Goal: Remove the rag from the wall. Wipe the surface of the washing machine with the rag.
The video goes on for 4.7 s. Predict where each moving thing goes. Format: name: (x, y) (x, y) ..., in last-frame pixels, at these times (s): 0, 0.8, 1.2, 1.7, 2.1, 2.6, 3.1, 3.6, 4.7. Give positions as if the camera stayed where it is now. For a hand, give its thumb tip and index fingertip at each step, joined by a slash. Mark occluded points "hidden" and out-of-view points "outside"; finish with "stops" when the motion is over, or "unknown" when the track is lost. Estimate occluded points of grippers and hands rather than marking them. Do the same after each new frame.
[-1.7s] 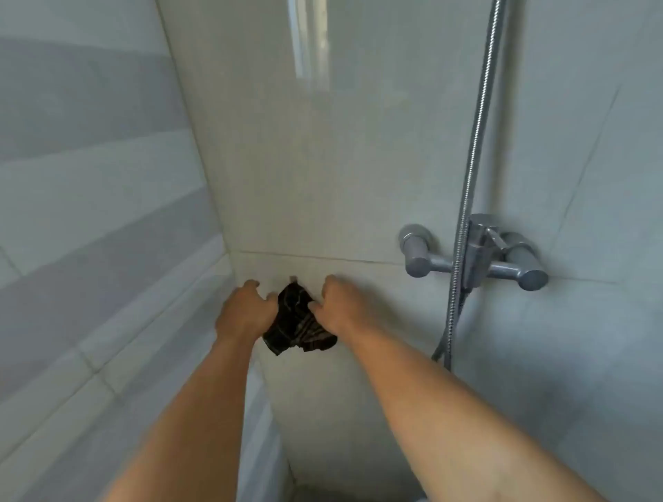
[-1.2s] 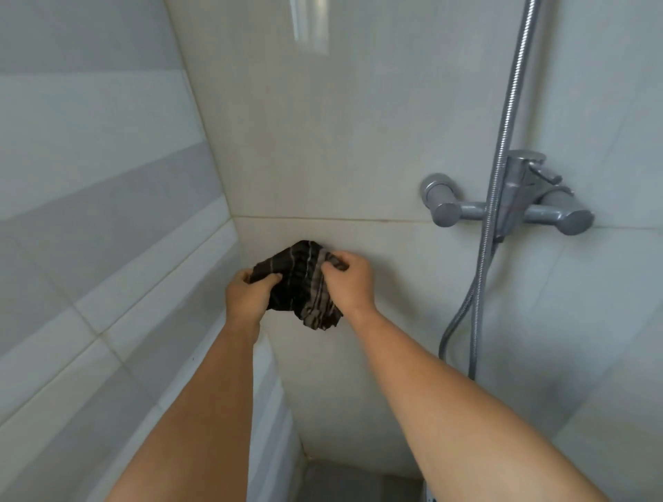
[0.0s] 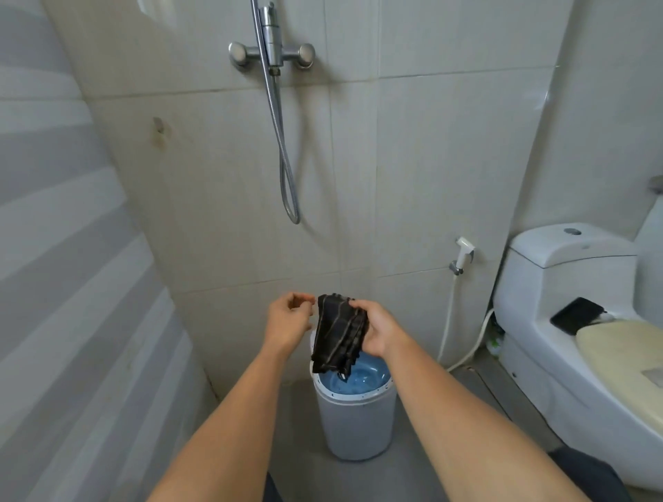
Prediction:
dark plaid rag: (338, 333) (351, 313) (351, 343) (353, 361) (329, 318) (316, 327) (315, 323) (312, 328) (327, 320)
left hand: (308, 303)/(313, 301) (354, 308)/(341, 302) (344, 333)/(346, 338) (316, 362)/(313, 366) (309, 365)/(313, 369) stops
right hand: (345, 307)/(336, 312) (357, 294)/(359, 300) (353, 325)/(345, 335) (353, 349)/(346, 359) (325, 318)/(328, 318) (316, 330)/(318, 324) (321, 325)/(319, 320) (318, 331)/(317, 327) (329, 322)/(335, 322)

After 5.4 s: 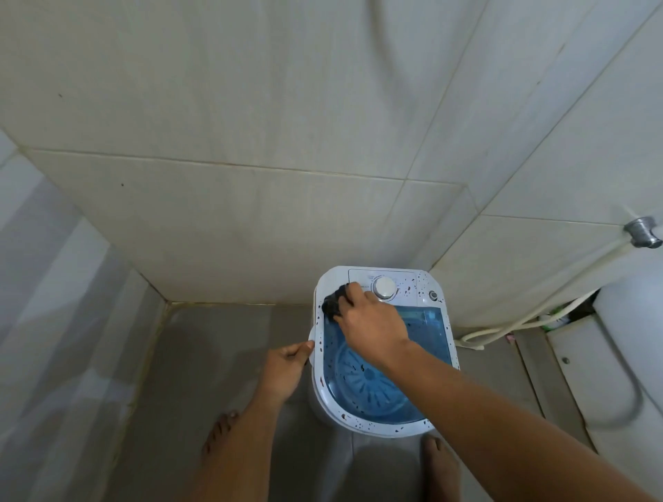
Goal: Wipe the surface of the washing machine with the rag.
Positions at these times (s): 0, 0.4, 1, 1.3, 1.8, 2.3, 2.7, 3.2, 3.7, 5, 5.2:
dark plaid rag: (336, 302) (323, 280) (321, 290) (356, 257) (405, 274) (419, 275) (412, 278) (428, 273) (410, 281) (418, 266) (383, 263)
right hand: (346, 318)/(351, 309) (326, 294)/(333, 281) (327, 302)/(329, 291) (361, 259)/(370, 258) (403, 259)/(405, 268) (415, 264)/(421, 271) (418, 285)/(416, 273) (434, 276)/(436, 270) (416, 295)/(419, 286) (421, 268)/(422, 262) (387, 268)/(384, 261)

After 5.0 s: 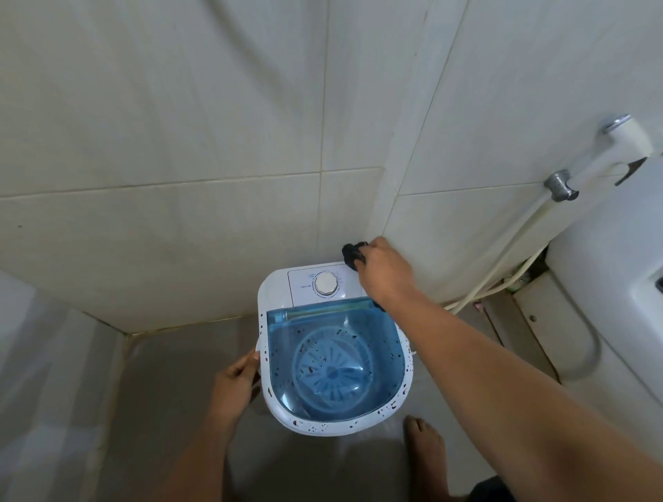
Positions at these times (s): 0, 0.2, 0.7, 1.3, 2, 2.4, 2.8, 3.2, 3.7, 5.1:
dark plaid rag: (355, 256) (320, 260) (296, 265) (401, 279) (431, 318) (387, 288) (381, 285) (391, 282) (404, 309) (414, 369)
right hand: (358, 257)/(360, 251) (323, 264)/(322, 257) (315, 267)/(310, 262) (405, 282)/(403, 276) (426, 311)/(416, 306) (399, 302)/(387, 290) (392, 301)/(381, 289) (385, 275)/(380, 265) (406, 305)/(394, 290) (412, 366)/(418, 341)

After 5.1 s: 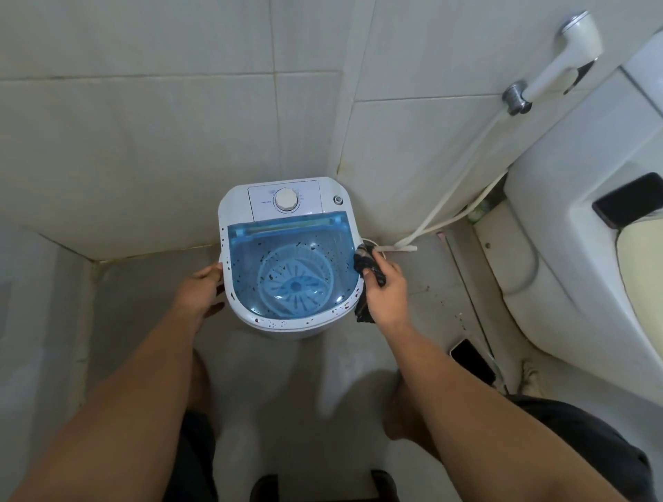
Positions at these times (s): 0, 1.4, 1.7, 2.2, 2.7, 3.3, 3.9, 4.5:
dark plaid rag: (368, 276) (319, 334) (302, 325) (297, 328) (227, 307) (214, 221) (215, 221) (217, 245)
left hand: (222, 265)/(228, 265) (219, 263)/(228, 271) (220, 264)/(226, 266) (222, 266)/(229, 269) (218, 268)/(231, 273) (203, 273)/(227, 275) (207, 274)/(224, 277) (202, 280)/(230, 279)
right hand: (366, 273)/(372, 252) (329, 359)/(323, 324) (311, 349)/(299, 318) (313, 344)/(295, 320) (251, 326)/(223, 302) (232, 228)/(210, 209) (234, 227)/(211, 211) (237, 253)/(213, 245)

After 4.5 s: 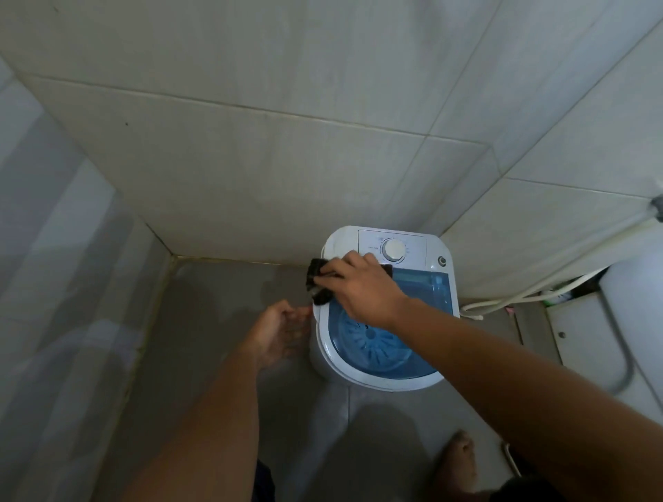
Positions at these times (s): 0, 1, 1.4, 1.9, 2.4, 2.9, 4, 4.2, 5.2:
dark plaid rag: (321, 281) (331, 317) (350, 260) (417, 277) (423, 289) (406, 364) (346, 315) (336, 383) (343, 220)
left hand: (296, 311)/(318, 315) (306, 311)/(320, 315) (320, 309)/(321, 313) (321, 307)/(330, 316) (322, 308)/(328, 313) (323, 305)/(324, 312) (300, 314)/(318, 321) (298, 316)/(319, 320) (285, 286)/(320, 321)
right hand: (339, 294)/(318, 280) (344, 329)/(326, 306) (362, 269)/(356, 245) (428, 288)/(422, 264) (436, 302)/(431, 278) (416, 373)/(411, 346) (354, 333)/(352, 307) (357, 397)/(331, 375) (352, 226)/(348, 210)

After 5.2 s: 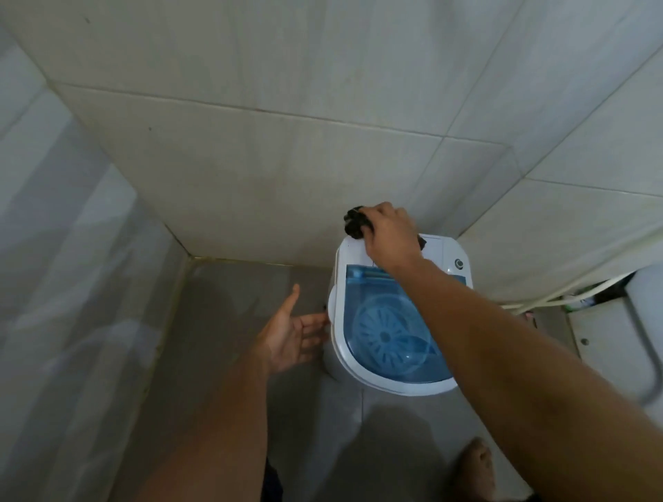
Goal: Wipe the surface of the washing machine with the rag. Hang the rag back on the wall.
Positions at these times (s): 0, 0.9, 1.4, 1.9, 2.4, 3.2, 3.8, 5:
dark plaid rag: (358, 223) (389, 221) (339, 246) (353, 225) (351, 458) hidden hidden hidden
left hand: (300, 288)/(335, 323) (294, 281)/(332, 322) (283, 278)/(332, 320) (284, 280)/(337, 323) (309, 298)/(328, 329) unknown
right hand: (367, 228)/(363, 212) (355, 247)/(344, 234) (347, 258)/(336, 239) (362, 229)/(355, 214) (356, 474)/(343, 459) unknown

